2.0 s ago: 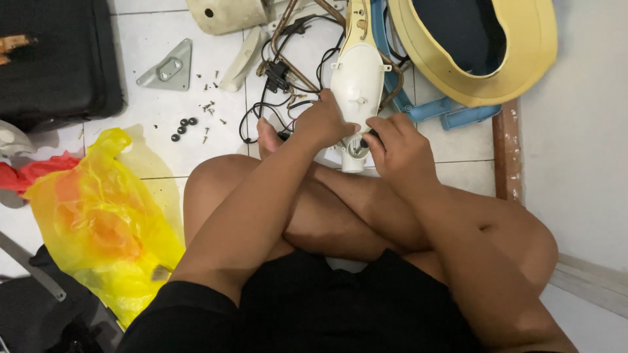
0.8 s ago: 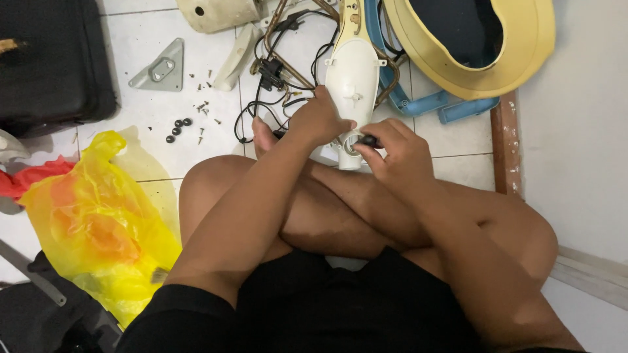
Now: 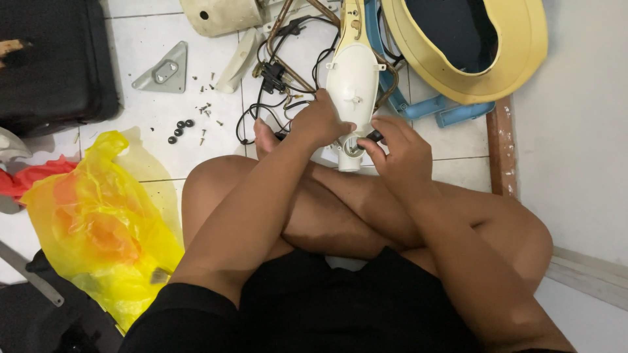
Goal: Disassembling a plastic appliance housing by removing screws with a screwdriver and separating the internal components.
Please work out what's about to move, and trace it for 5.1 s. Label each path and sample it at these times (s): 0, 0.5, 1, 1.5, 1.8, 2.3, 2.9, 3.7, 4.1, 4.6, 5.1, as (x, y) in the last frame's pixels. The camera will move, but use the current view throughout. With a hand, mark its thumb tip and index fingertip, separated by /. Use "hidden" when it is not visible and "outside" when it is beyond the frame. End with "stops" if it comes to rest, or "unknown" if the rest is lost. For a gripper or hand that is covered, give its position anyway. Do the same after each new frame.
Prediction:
right hand: (356, 139)/(374, 120) (363, 144)/(369, 119) (361, 150)/(360, 121) (362, 148)/(361, 126) (358, 143)/(376, 128) (354, 150)/(366, 135) (364, 144)/(368, 129) (362, 150)/(358, 130) (355, 147)/(374, 133) (373, 146)/(373, 123) (365, 142)/(371, 121)

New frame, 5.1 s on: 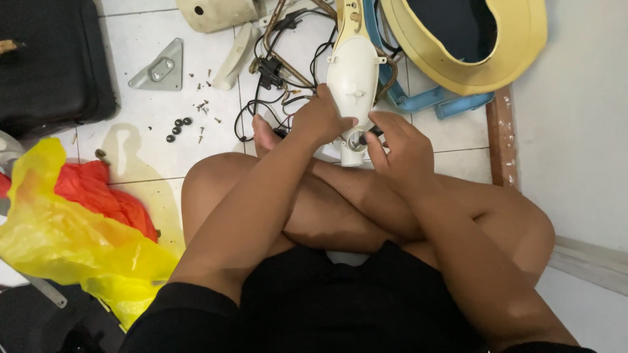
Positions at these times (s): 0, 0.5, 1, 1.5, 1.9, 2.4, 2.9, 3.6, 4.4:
right hand: (364, 134)/(370, 112) (363, 136)/(375, 122) (370, 141)/(364, 118) (364, 139)/(368, 115) (360, 135)/(378, 123) (366, 146)/(366, 124) (364, 139)/(372, 111) (354, 143)/(365, 128) (361, 135)/(369, 120)

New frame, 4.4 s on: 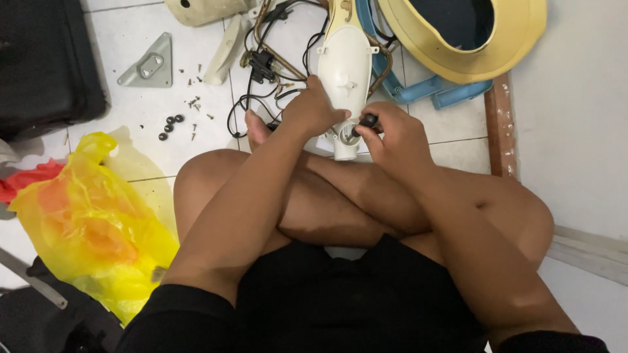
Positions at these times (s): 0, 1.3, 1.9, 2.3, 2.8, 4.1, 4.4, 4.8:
black-handled screwdriver: (365, 123) (423, 133) (408, 154) stops
white and yellow plastic arm assembly: (345, 55) (344, 53) (340, 27) (325, 8) (311, 0) outside outside (237, 19)
yellow and white oval housing: (462, 16) (462, 16) outside outside outside hidden hidden hidden
left hand: (344, 112)/(315, 90) (348, 99)/(326, 90) (336, 59)/(323, 65) (319, 47)/(311, 54) (310, 61)/(298, 27) (253, 13)/(243, 0) (240, 5)/(240, 5) (243, 8)/(254, 22)
right hand: (355, 128)/(363, 112) (427, 112)/(438, 93) (506, 58)/(533, 65) (514, 51)/(538, 58) (480, 52)/(497, 38) (452, 85)/(479, 61) (425, 97)/(456, 73) (378, 114)/(421, 88)

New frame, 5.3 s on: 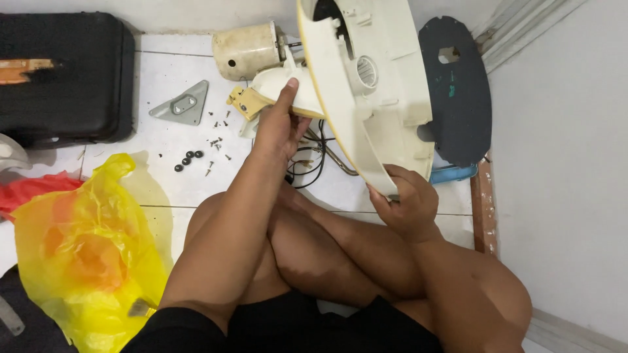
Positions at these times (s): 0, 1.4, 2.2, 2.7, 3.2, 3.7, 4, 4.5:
white and yellow plastic arm assembly: (285, 90) (307, 73) (288, 90) (281, 76) (272, 74) (275, 74) (278, 76) (261, 87)
yellow and white oval housing: (371, 83) (370, 95) (352, 105) (350, 104) (349, 106) (354, 101) (355, 103) (318, 119)
left hand: (291, 79)/(293, 97) (330, 97)/(302, 89) (260, 77)/(275, 65) (286, 76)/(267, 69) (259, 68)/(250, 62) (265, 66)/(253, 62) (264, 68)/(256, 63) (235, 82)/(257, 72)
right hand: (364, 183)/(388, 175) (368, 185)/(400, 170) (381, 198)/(400, 178) (378, 194)/(399, 175) (383, 192)/(400, 171) (389, 189)/(410, 164) (387, 187)/(408, 164) (347, 225)/(351, 195)

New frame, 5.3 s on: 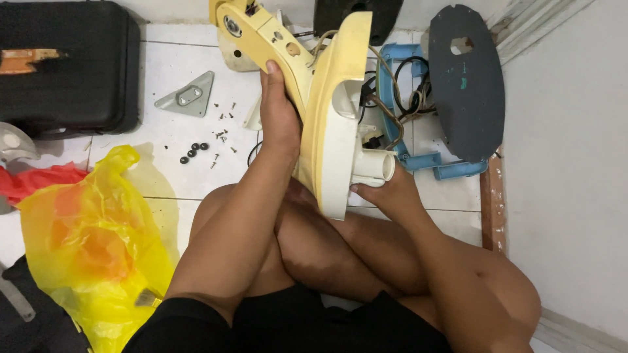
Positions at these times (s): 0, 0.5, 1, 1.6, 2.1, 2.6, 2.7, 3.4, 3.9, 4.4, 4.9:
white and yellow plastic arm assembly: (296, 78) (327, 57) (414, 50) (415, 52) (387, 46) (423, 153) (421, 152) hidden hidden (347, 91) (334, 82)
yellow and white oval housing: (336, 116) (366, 113) (431, 88) (442, 87) (414, 93) (416, 96) (412, 97) (447, 100) (427, 103) (365, 112) (348, 105)
left hand: (268, 68)/(279, 50) (334, 97)/(316, 53) (361, 146)/(359, 89) (365, 142)/(355, 87) (353, 132)/(370, 117) (347, 135)/(377, 142) (350, 136)/(376, 148) (279, 86)/(327, 69) (346, 125)/(362, 105) (304, 90)/(349, 83) (278, 115)/(312, 107)
right hand: (355, 189)/(368, 162) (368, 189)/(371, 168) (396, 174)/(394, 157) (410, 179)/(407, 165) (398, 175)/(404, 156) (391, 166)/(402, 148) (391, 166)/(401, 147) (371, 162)/(385, 137) (359, 171)/(373, 140) (360, 191)/(371, 161) (397, 185)/(409, 167)

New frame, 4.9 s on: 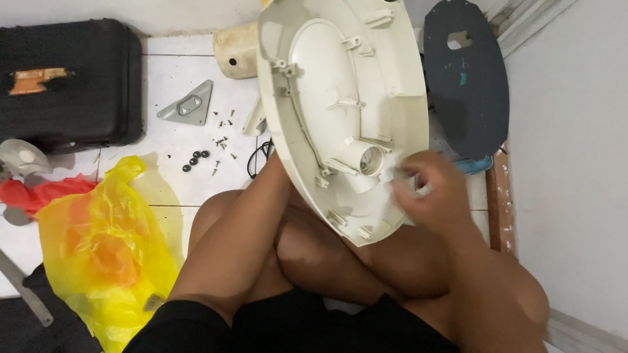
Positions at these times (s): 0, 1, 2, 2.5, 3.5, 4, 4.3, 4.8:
white and yellow plastic arm assembly: (329, 86) (338, 111) (365, 101) (360, 99) (369, 96) (364, 103) (364, 102) (368, 96)
yellow and white oval housing: (343, 108) (349, 124) (373, 117) (363, 123) (371, 119) (366, 125) (369, 126) (373, 117)
left hand: (275, 122)/(309, 112) (283, 78)/(317, 73) (341, 112)/(317, 86) (328, 105)/(308, 88) (337, 102)/(315, 81) (352, 147)/(316, 76) (351, 154)/(320, 79) (351, 148)/(325, 74)
right hand: (392, 184)/(403, 165) (420, 186)/(415, 143) (410, 158)/(415, 125) (401, 149)/(412, 125) (412, 149)/(421, 125) (407, 147)/(418, 125) (412, 150)/(417, 126) (410, 147)/(421, 119)

